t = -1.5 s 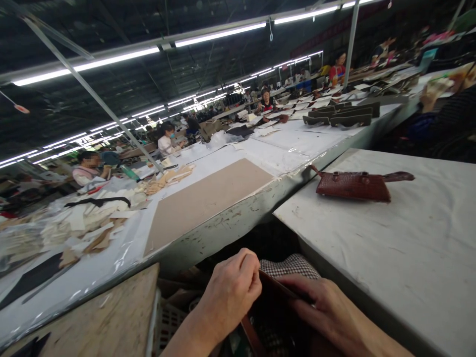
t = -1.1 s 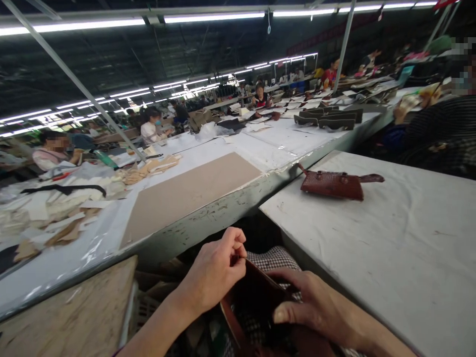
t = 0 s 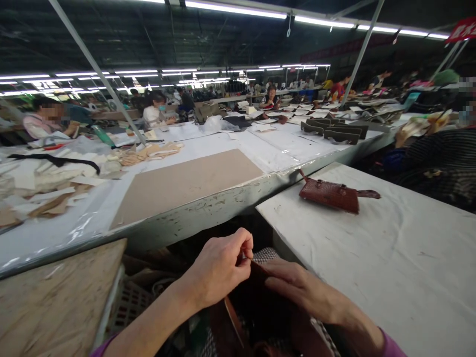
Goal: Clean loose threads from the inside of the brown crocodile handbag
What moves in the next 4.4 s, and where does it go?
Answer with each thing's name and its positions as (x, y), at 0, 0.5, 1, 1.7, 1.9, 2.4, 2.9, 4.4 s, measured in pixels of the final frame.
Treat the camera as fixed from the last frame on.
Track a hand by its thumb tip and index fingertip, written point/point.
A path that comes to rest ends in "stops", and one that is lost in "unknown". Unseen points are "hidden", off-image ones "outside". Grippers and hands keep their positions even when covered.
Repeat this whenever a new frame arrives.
brown crocodile handbag: (259, 313) (261, 315) (241, 301) (245, 315) (256, 309) (259, 321) (246, 329) (251, 356)
left hand: (242, 261)/(248, 256) (242, 260)/(248, 253) (227, 281)/(223, 258) (236, 283)/(242, 276) (239, 293)/(240, 280) (240, 306)/(239, 288) (224, 288)/(231, 294) (216, 350)/outside
right hand: (267, 279)/(250, 282) (286, 260)/(274, 254) (240, 260)/(231, 255) (263, 271)/(254, 278) (270, 268)/(261, 269) (272, 268)/(265, 269) (269, 282)/(259, 281) (268, 288)/(260, 277)

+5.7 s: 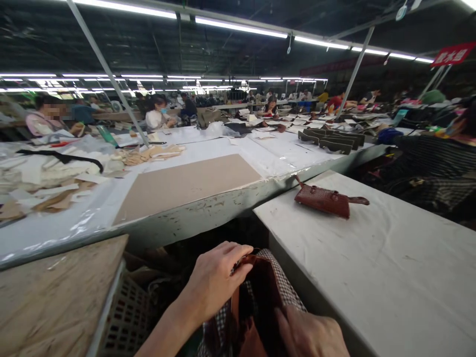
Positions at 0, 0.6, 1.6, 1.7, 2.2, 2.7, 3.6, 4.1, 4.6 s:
brown crocodile handbag: (257, 309) (264, 279) (248, 264) (248, 265) (247, 270) (247, 274) (246, 279) (247, 280) (251, 280)
left hand: (246, 264)/(254, 253) (253, 245)/(259, 255) (239, 236)/(243, 239) (241, 237)/(245, 242) (241, 238)/(247, 243) (239, 241)/(243, 249) (236, 244)/(241, 252) stops
right hand: (280, 317)/(285, 328) (271, 254)/(261, 247) (254, 241)/(242, 244) (253, 242)/(241, 242) (252, 248)/(243, 249) (253, 250)/(243, 251) (252, 251)/(242, 249) (252, 249)/(242, 249) (254, 251)/(247, 258)

